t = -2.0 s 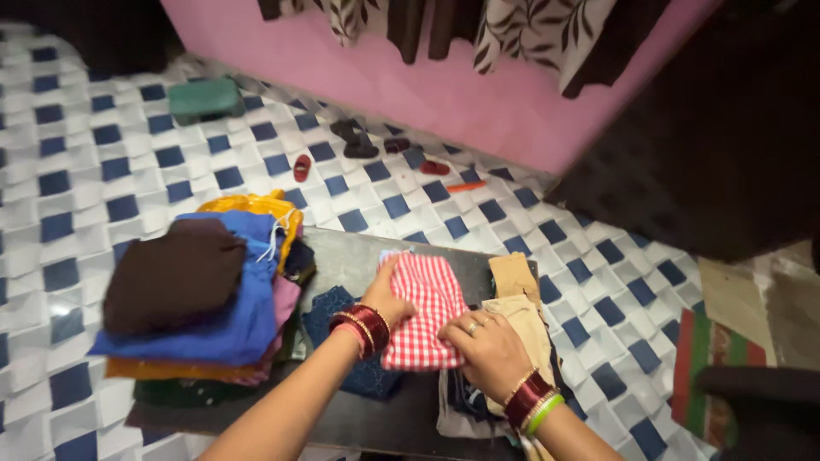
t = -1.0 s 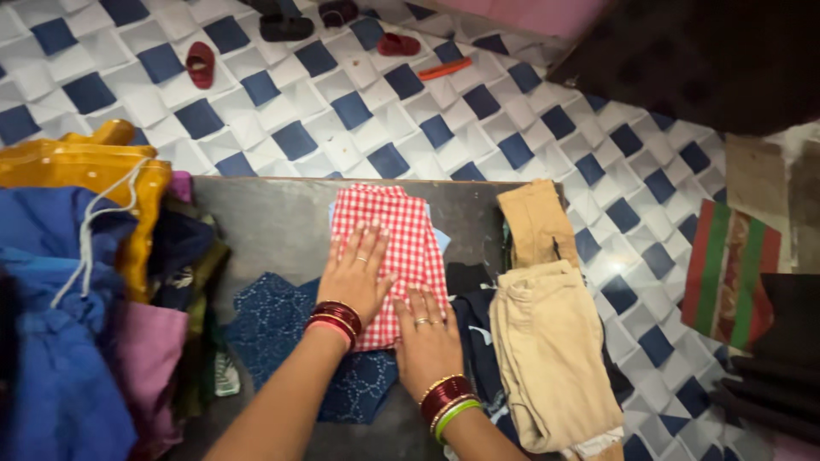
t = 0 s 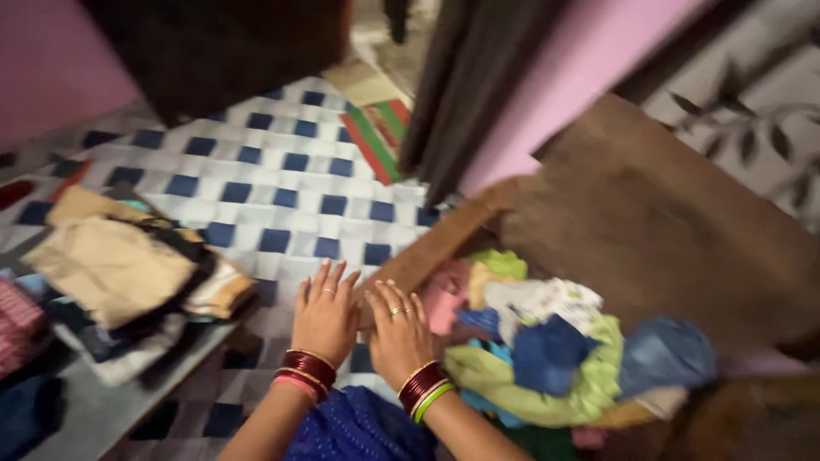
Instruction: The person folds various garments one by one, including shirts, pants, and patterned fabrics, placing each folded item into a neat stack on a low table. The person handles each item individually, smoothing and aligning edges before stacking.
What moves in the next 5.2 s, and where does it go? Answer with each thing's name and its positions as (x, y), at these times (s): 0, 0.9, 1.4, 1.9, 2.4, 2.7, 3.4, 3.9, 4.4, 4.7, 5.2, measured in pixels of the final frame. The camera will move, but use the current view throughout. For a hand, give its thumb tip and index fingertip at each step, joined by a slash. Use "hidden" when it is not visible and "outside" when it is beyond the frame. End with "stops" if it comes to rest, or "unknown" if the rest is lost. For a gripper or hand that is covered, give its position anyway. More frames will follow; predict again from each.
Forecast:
dark blue denim shorts: (551, 353) (578, 316) (595, 297) (721, 338) outside outside outside outside outside outside outside
left hand: (358, 303)/(354, 271) (529, 348)/(532, 318) (555, 286)/(550, 293) (585, 327)/(597, 287) (730, 437)/(722, 317) outside/(718, 404) (701, 430)/(607, 371) outside/(696, 430) (732, 408)/(662, 369) (746, 448)/(734, 365) outside/(645, 345)
right hand: (373, 331)/(370, 294) (542, 343)/(570, 342) (588, 362)/(593, 332) (725, 320)/(731, 278) outside/(800, 353) outside outside outside (727, 387)/(725, 333) (813, 410)/(753, 331) outside/(809, 398)

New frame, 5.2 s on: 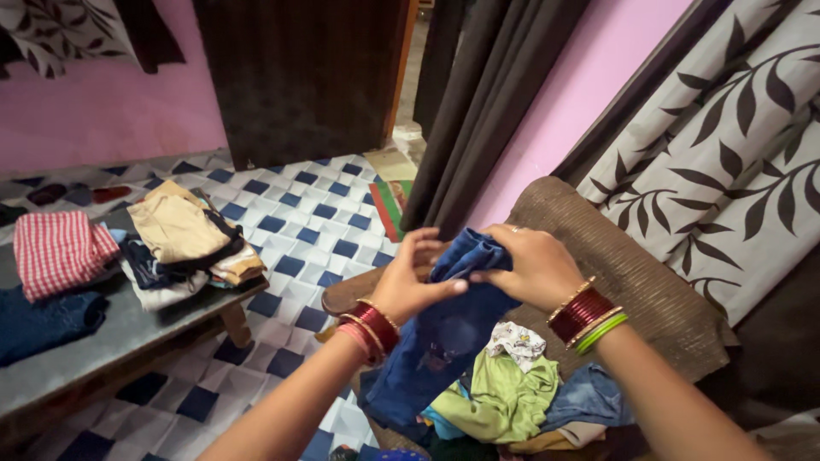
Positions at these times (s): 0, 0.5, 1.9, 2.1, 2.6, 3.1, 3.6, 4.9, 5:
dark blue denim shorts: (442, 327) (485, 276) (305, 275) (264, 275) (233, 277) (235, 267) (225, 259) (173, 250) (173, 250)
left hand: (461, 291)/(438, 234) (418, 324)/(411, 296) (245, 272)/(237, 217) (191, 247)/(175, 204) (169, 229)/(124, 222) (179, 227)/(160, 213) (209, 223)/(196, 206) (375, 293)/(377, 274) (402, 313)/(406, 293)
right hand: (475, 277)/(480, 239) (527, 235)/(541, 202) (282, 271)/(300, 218) (243, 279)/(243, 251) (212, 259)/(220, 247) (217, 242)/(230, 227) (197, 245)/(206, 226) (375, 301)/(386, 283) (404, 317)/(416, 300)

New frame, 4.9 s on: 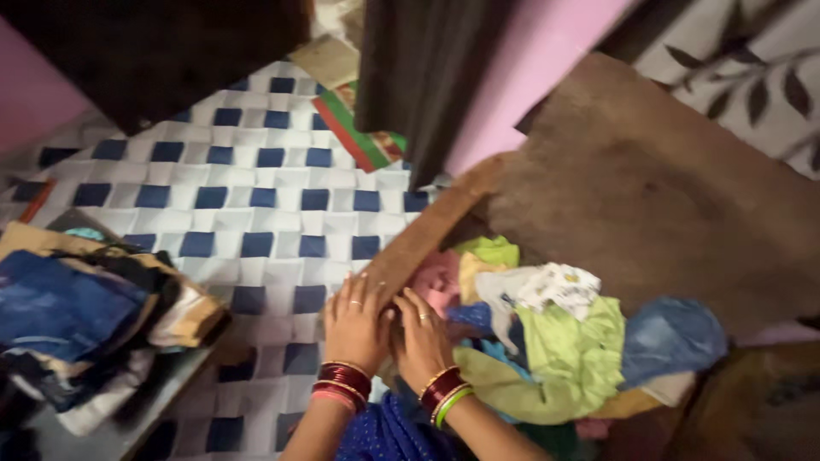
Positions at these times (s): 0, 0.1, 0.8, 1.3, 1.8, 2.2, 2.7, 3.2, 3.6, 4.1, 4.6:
white printed baby pants: (564, 287) (564, 287) (587, 261) (641, 241) (659, 303) (696, 412) outside outside outside hidden outside
left hand: (387, 314)/(378, 283) (433, 321)/(427, 289) (561, 304)/(562, 280) (624, 271)/(618, 241) (647, 278)/(643, 220) (589, 339)/(620, 281) outside outside outside outside outside
right hand: (394, 329)/(399, 295) (440, 331)/(449, 300) (585, 301)/(601, 267) (624, 265)/(627, 252) (644, 260)/(637, 214) (676, 330)/(649, 284) outside/(725, 435) outside outside outside unknown

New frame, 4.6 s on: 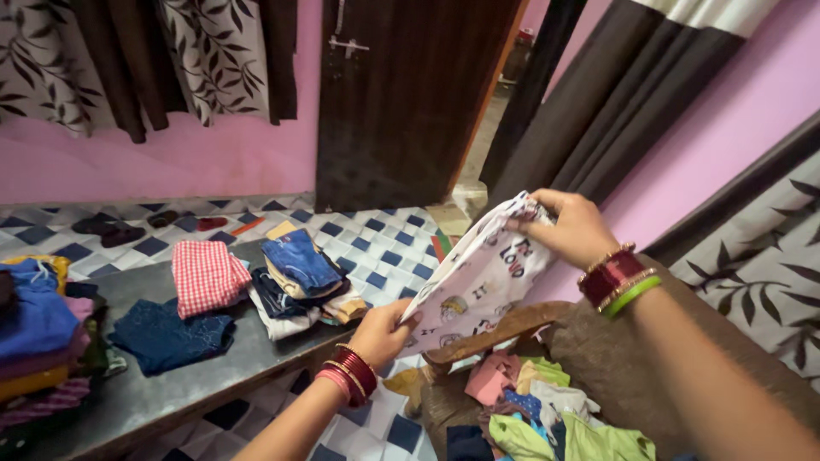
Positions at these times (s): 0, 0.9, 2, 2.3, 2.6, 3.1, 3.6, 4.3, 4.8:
white printed baby pants: (478, 282) (422, 281) (361, 265) (320, 210) (313, 240) (318, 247) (317, 255) stops
pale lime green pants: (596, 439) (596, 439) (596, 439) (596, 439) (596, 439) (596, 439) (596, 439) (596, 439) (638, 448)
left hand: (421, 318)/(428, 303) (387, 255)/(391, 248) (345, 254)/(344, 251) (302, 220)/(307, 211) (316, 272)/(322, 261) (334, 263)/(326, 249) (346, 261)/(346, 245) (547, 382)/(552, 367) (653, 450)/(661, 437)
right hand: (510, 223)/(517, 212) (448, 346)/(444, 323) (380, 244)/(372, 242) (344, 215)/(336, 211) (349, 266)/(340, 257) (336, 275)/(339, 262) (352, 275)/(355, 257) (554, 386)/(566, 374) outside

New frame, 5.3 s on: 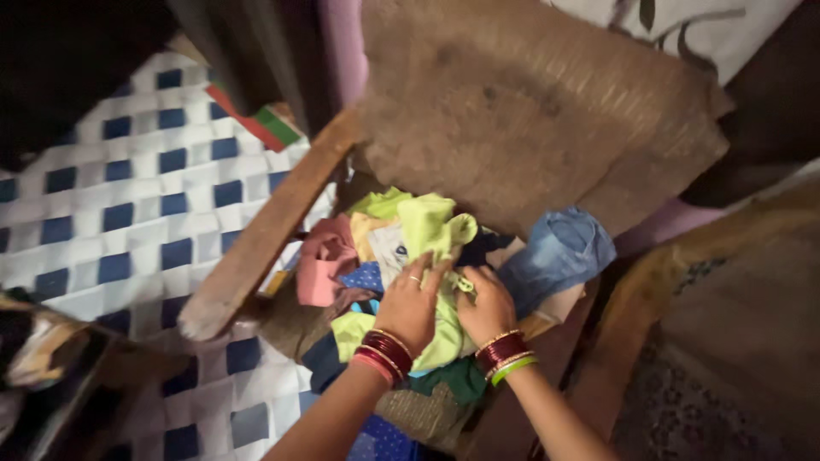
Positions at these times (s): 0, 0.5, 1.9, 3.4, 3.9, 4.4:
pale lime green pants: (433, 269) (307, 343) outside outside outside outside
left hand: (429, 301)/(448, 259) (257, 408)/(225, 349) unknown
right hand: (460, 290)/(459, 270) (300, 346)/(272, 336) outside unknown

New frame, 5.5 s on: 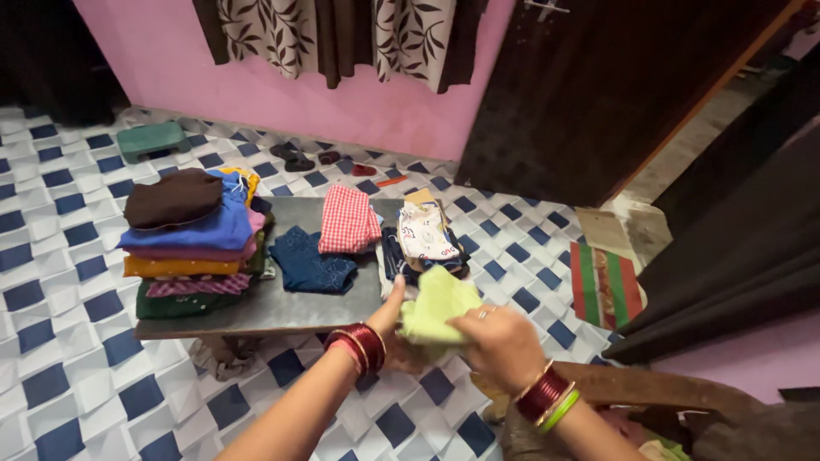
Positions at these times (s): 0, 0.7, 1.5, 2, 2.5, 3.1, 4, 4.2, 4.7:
pale lime green pants: (438, 307) (449, 328) (433, 239) (430, 243) (423, 239) (422, 237) (422, 237) hidden hidden
left hand: (409, 294)/(422, 315) (445, 311)/(474, 254) (401, 178)/(402, 181) (440, 183)/(439, 176) (441, 229)/(438, 208) (445, 225)/(445, 203) outside/(669, 444) outside outside
right hand: (457, 346)/(453, 326) (484, 314)/(473, 255) (461, 239)/(461, 237) (442, 249)/(464, 239) (425, 241)/(441, 227) (440, 237)/(454, 227) outside outside outside

